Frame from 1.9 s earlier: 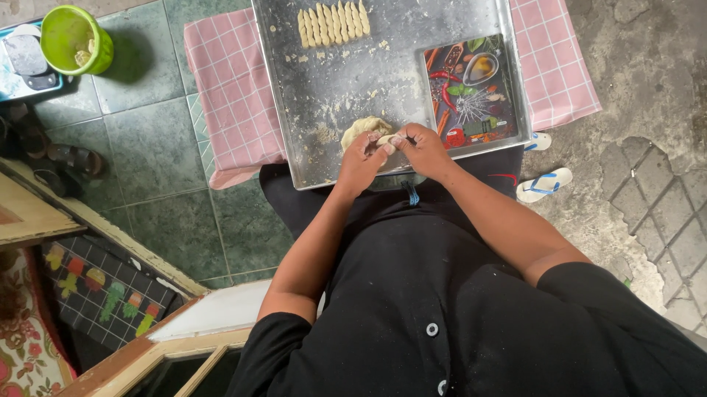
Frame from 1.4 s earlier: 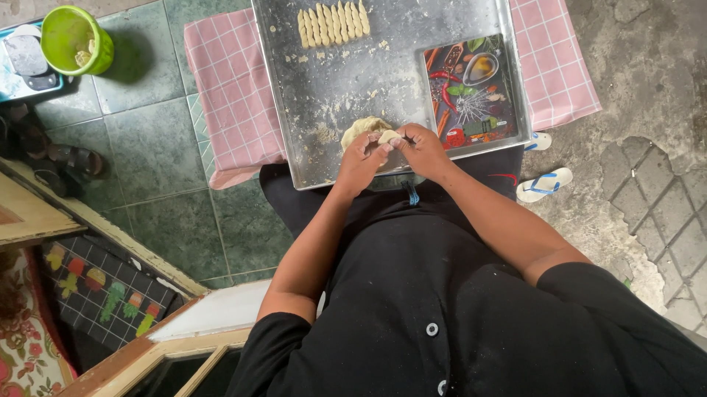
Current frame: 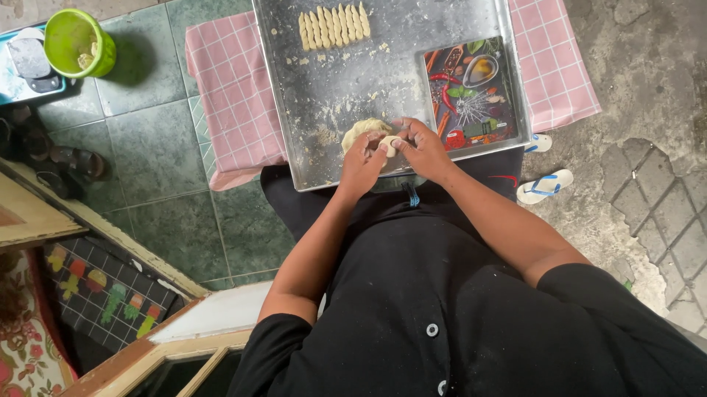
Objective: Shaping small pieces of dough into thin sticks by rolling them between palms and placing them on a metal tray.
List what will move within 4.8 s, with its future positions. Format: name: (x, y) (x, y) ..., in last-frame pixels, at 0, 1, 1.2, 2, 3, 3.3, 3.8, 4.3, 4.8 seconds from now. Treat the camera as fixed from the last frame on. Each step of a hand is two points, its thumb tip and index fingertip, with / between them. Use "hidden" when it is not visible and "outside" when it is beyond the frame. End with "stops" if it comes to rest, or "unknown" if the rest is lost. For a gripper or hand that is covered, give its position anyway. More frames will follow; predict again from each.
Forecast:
left hand: (383, 146)/(383, 134) (385, 145)/(381, 135) (383, 142)/(381, 137) (388, 145)/(385, 140) (380, 135)/(384, 139) (388, 142)/(383, 139) (382, 142)/(377, 122) stops
right hand: (396, 141)/(396, 124) (393, 142)/(399, 138) (392, 138)/(389, 134) (396, 135)/(393, 135) (394, 145)/(392, 132) (396, 142)/(396, 137) (396, 133)/(393, 133) (392, 151)/(395, 134) (391, 148)/(392, 127)

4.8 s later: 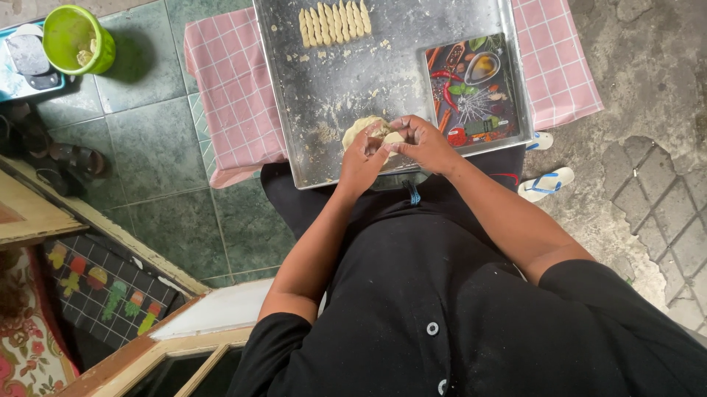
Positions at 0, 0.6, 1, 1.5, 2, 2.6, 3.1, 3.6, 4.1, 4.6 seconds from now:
small piece of dough: (392, 139) (388, 138) (390, 141) (392, 147) (388, 142) (388, 138) (391, 135) (394, 129) (374, 143) (385, 136)
left hand: (388, 145)/(376, 122) (390, 148)/(377, 124) (389, 150)/(371, 117) (386, 146)/(378, 122) (387, 149)/(372, 118) (474, 234)/(475, 206) (456, 258)/(486, 250) (370, 146)/(357, 122) (373, 141)/(385, 127) (375, 131)/(390, 118)
right hand: (391, 146)/(392, 125) (392, 139)/(391, 131) (392, 141)/(394, 128) (394, 138)/(391, 135) (392, 144)/(390, 129) (392, 137)/(390, 127) (393, 136)/(394, 130) (398, 127)/(398, 116) (382, 144)/(381, 140) (385, 137)/(389, 131)

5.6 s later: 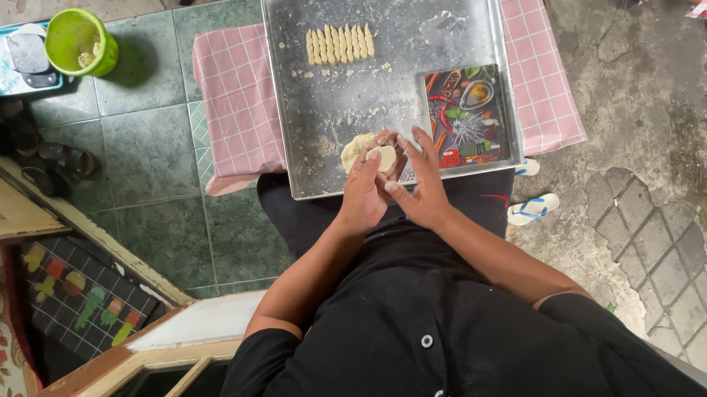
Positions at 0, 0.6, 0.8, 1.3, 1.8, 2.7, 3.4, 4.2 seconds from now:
left hand: (377, 151)/(387, 134) (379, 150)/(387, 140) (379, 143)/(386, 133) (378, 151)/(392, 137) (383, 154)/(401, 146) (368, 156)/(395, 135) (408, 170)/(417, 138) (348, 140)/(391, 113)
right hand: (387, 181)/(401, 138) (386, 210)/(395, 145) (378, 211)/(387, 148) (376, 205)/(385, 150) (396, 163)/(398, 158) (401, 158)/(400, 154) (434, 122)/(417, 95) (455, 95)/(434, 65)

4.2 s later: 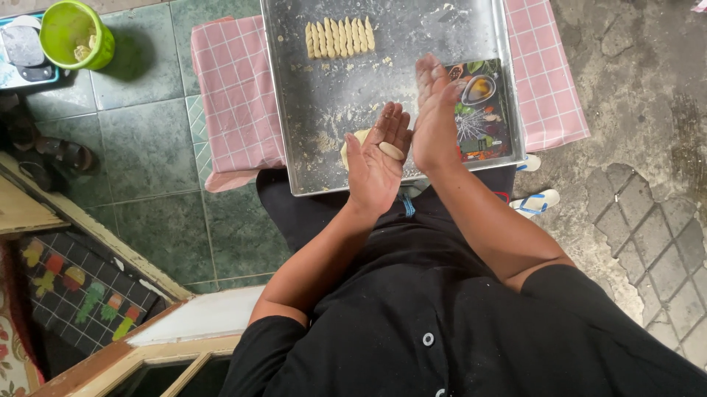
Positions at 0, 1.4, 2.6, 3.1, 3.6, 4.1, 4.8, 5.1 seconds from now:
small piece of dough: (391, 151) hidden (407, 172) (410, 174) (408, 172) (405, 179) (412, 177) (412, 171)
left hand: (346, 135)/(390, 107) (397, 171)/(412, 115) (390, 157)/(410, 125) (395, 156)/(429, 135) (396, 165)/(429, 149) (391, 158)/(423, 147) (402, 169)/(411, 169) (398, 164)/(408, 165)
right hand: (456, 88)/(434, 57) (400, 201)/(403, 153) (405, 177)/(403, 158) (400, 191)/(407, 163) (407, 177)/(413, 154) (405, 190)/(403, 167) (412, 190)/(414, 161) (417, 176)/(418, 166)

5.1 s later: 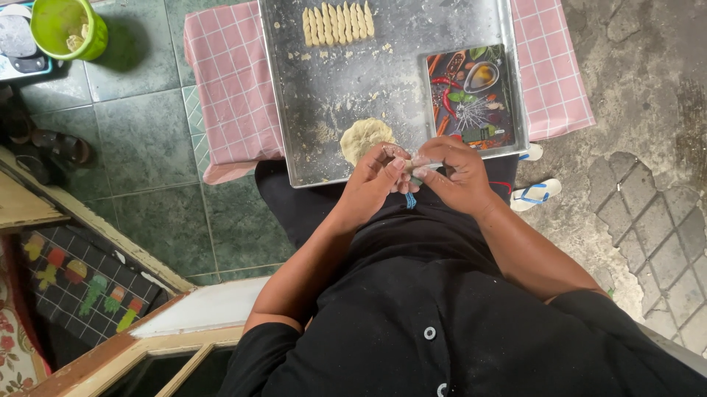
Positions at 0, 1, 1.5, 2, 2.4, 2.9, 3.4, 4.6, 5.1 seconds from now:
small piece of dough: (413, 164) (407, 157) (378, 153) hidden hidden hidden hidden hidden (382, 119)
left hand: (399, 158)/(409, 159) (401, 159)/(405, 143) (337, 122)/(386, 101) (350, 121)/(372, 79) (351, 137)/(348, 62) (377, 143)/(365, 69) (389, 143)/(379, 67) (349, 109)/(355, 37) (321, 97)/(372, 65)
right hand: (418, 170)/(419, 159) (409, 168)/(418, 133) (383, 157)/(382, 147) (398, 118)/(380, 45) (453, 106)/(429, 23) (463, 104)/(448, 18) (445, 65)/(444, 3) (427, 49)/outside (417, 19)/(397, 20)

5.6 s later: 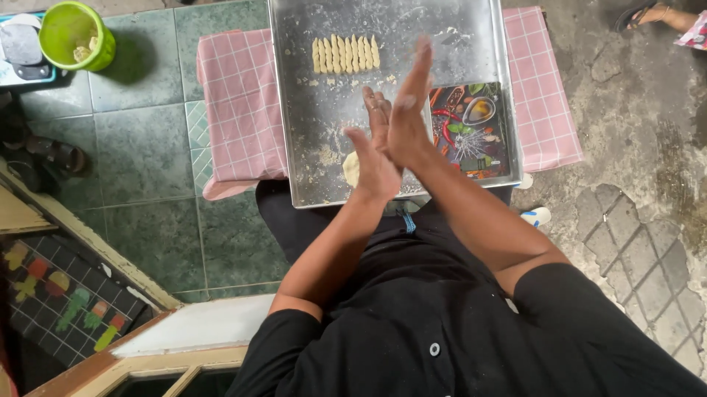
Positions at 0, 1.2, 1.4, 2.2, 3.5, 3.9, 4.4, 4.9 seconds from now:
small piece of dough: hidden hidden hidden (392, 146) (385, 133) (394, 141) hidden hidden
left hand: (345, 133)/(364, 88) (355, 135)/(375, 86) (355, 136)/(361, 80) (336, 127)/(384, 100) (318, 116)/(376, 84) (323, 126)/(378, 87) (345, 110)/(394, 81) (358, 125)/(385, 89)
right hand: (406, 104)/(427, 49) (420, 136)/(437, 78) (424, 144)/(438, 73) (440, 114)/(425, 103) (442, 83)/(411, 92) (409, 146)/(414, 136) (387, 146)/(375, 110) (339, 118)/(408, 69)

